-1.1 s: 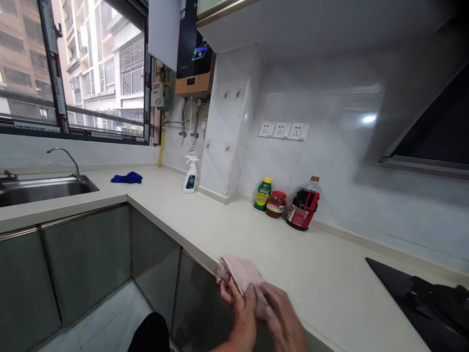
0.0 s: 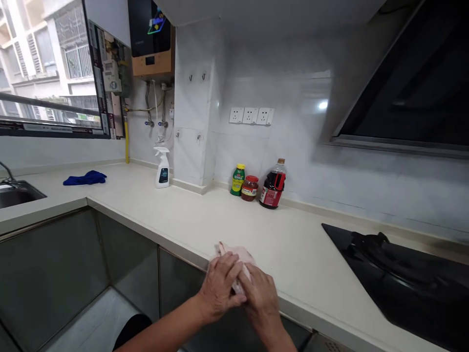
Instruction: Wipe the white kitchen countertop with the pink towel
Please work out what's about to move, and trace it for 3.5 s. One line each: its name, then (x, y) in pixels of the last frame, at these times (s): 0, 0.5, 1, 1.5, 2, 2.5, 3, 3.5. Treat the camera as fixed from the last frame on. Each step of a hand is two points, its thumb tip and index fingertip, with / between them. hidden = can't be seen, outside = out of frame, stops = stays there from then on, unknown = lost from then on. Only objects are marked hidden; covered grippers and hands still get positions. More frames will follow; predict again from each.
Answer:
pink towel: (237, 266) (317, 309) (298, 305) (298, 300) (256, 273) (287, 288) (396, 336) (287, 289)
left hand: (246, 298)/(244, 267) (314, 339)/(320, 304) (297, 291)/(298, 271) (299, 334)/(304, 282) (251, 287)/(262, 272) (287, 306)/(288, 284) outside/(394, 343) (283, 302)/(288, 290)
right hand: (239, 285)/(236, 269) (346, 342)/(341, 314) (317, 298)/(314, 305) (319, 299)/(314, 287) (266, 290)/(264, 276) (298, 305)/(293, 290) outside/(412, 350) (296, 297)/(293, 294)

